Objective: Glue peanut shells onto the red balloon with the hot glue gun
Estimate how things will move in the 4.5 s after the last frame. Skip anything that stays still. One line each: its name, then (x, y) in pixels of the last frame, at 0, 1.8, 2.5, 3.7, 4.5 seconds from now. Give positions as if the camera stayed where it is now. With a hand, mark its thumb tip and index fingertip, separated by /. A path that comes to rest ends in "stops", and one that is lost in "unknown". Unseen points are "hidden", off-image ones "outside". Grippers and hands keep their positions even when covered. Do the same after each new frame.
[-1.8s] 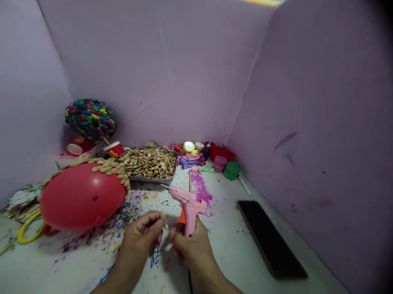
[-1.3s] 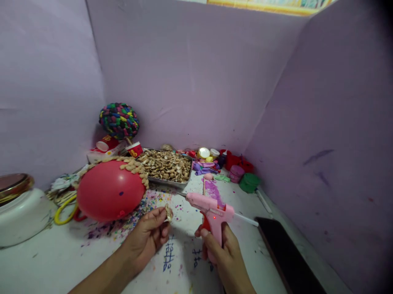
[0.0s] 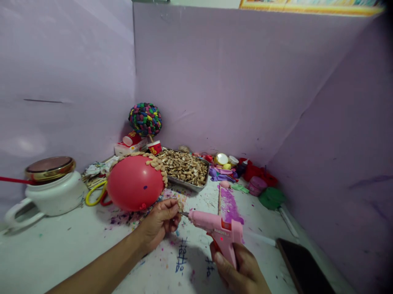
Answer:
pink hot glue gun: (222, 231) (223, 230) (238, 201) (238, 208) (238, 208)
red balloon partly covered in shells: (136, 182) (136, 182) (136, 182) (137, 187) (165, 221)
peanut shell: (181, 207) (180, 206) (180, 208) (107, 151) (146, 224)
left hand: (182, 206)/(178, 209) (182, 206)/(179, 208) (182, 208)/(177, 213) (108, 151)/(103, 154) (137, 240)/(143, 243)
right hand: (213, 250)/(212, 257) (213, 249)/(214, 253) (235, 209)/(234, 215) (171, 169)/(162, 176) (188, 223)/(196, 205)

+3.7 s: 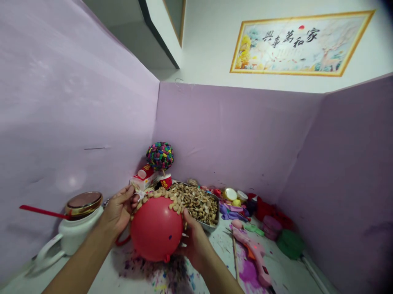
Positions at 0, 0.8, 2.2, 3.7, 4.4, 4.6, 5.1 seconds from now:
red balloon partly covered in shells: (157, 225) (183, 266) (185, 265) (188, 264) (192, 265) (192, 265) (194, 270)
peanut shell: (134, 189) (174, 278) (173, 269) (189, 272) (206, 281) stops
left hand: (138, 190)/(134, 192) (172, 283)/(178, 287) (166, 254)/(168, 260) (180, 264)/(192, 265) (180, 241)/(182, 220) (183, 258)/(183, 228) (181, 273)/(182, 240)
right hand: (188, 208)/(178, 213) (210, 269)/(213, 249) (209, 270)/(213, 250) (212, 269)/(215, 250) (226, 258)/(218, 241) (230, 258)/(223, 238) (220, 274)/(222, 241)

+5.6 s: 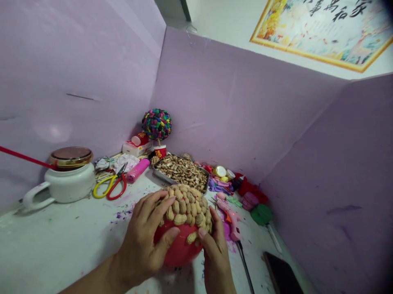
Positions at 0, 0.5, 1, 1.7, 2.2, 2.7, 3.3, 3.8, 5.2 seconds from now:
red balloon partly covered in shells: (181, 225) (182, 224) (179, 215) (178, 214) (178, 214) (178, 215) (178, 215) (178, 215) (179, 218)
peanut shell: (193, 237) (193, 236) (185, 210) (175, 207) (175, 208) (175, 210) (178, 211) (179, 213) (197, 218)
left hand: (170, 226)/(175, 199) (171, 223)/(178, 197) (161, 205)/(165, 187) (167, 210)/(174, 213) (170, 212)/(174, 213) (172, 215)/(174, 212) (173, 216)/(187, 208) (175, 220)/(191, 208) (168, 218)/(173, 197)
right hand: (202, 226)/(209, 208) (197, 226)/(211, 206) (190, 221)/(204, 195) (183, 220)/(199, 196) (183, 220)/(199, 197) (182, 222)/(199, 197) (183, 222)/(200, 198) (183, 223)/(200, 199) (214, 219)/(215, 205)

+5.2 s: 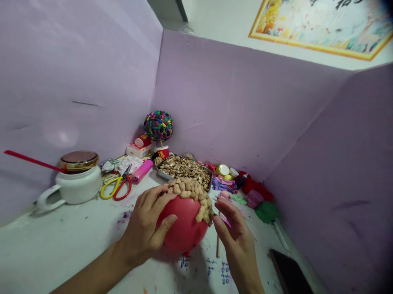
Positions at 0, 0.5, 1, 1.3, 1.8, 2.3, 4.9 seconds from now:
red balloon partly covered in shells: (183, 216) (182, 217) (182, 218) (182, 217) (182, 216) (182, 216) (146, 182)
left hand: (172, 215)/(176, 196) (172, 221)/(176, 201) (172, 224)/(176, 204) (172, 224)/(176, 204) (170, 221)/(175, 203) (170, 218)/(174, 202) (166, 211)/(162, 225)
right hand: (217, 216)/(218, 202) (207, 230)/(198, 222) (200, 225)/(197, 225) (202, 227)/(197, 224) (200, 218)/(201, 217) (220, 218)/(202, 212) (182, 179)/(176, 173)

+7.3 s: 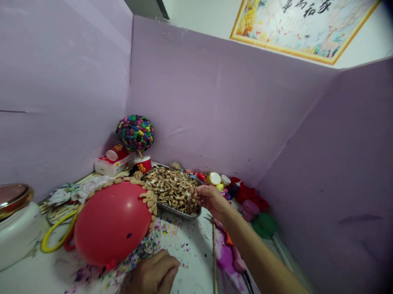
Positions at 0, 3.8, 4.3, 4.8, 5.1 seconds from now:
peanut shell: hidden hidden hidden (187, 183) (182, 253)
right hand: (195, 189)/(196, 192) (190, 178)/(187, 174) (174, 188)/(172, 188) (183, 184)/(183, 181) (185, 241)/(181, 242)

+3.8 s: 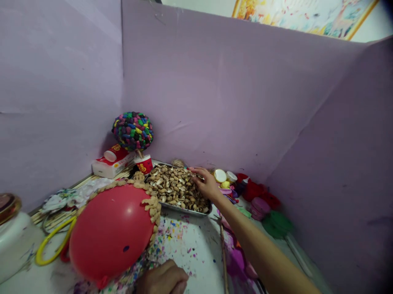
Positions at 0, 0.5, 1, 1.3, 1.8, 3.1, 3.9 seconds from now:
peanut shell: hidden hidden (190, 183) (188, 265) (191, 283) outside (181, 282)
right hand: (194, 177)/(190, 173) (177, 189)/(175, 188) (186, 184)/(186, 181) (191, 251)/(186, 252) (211, 293)/(194, 290) outside/(229, 260) (208, 293)/outside

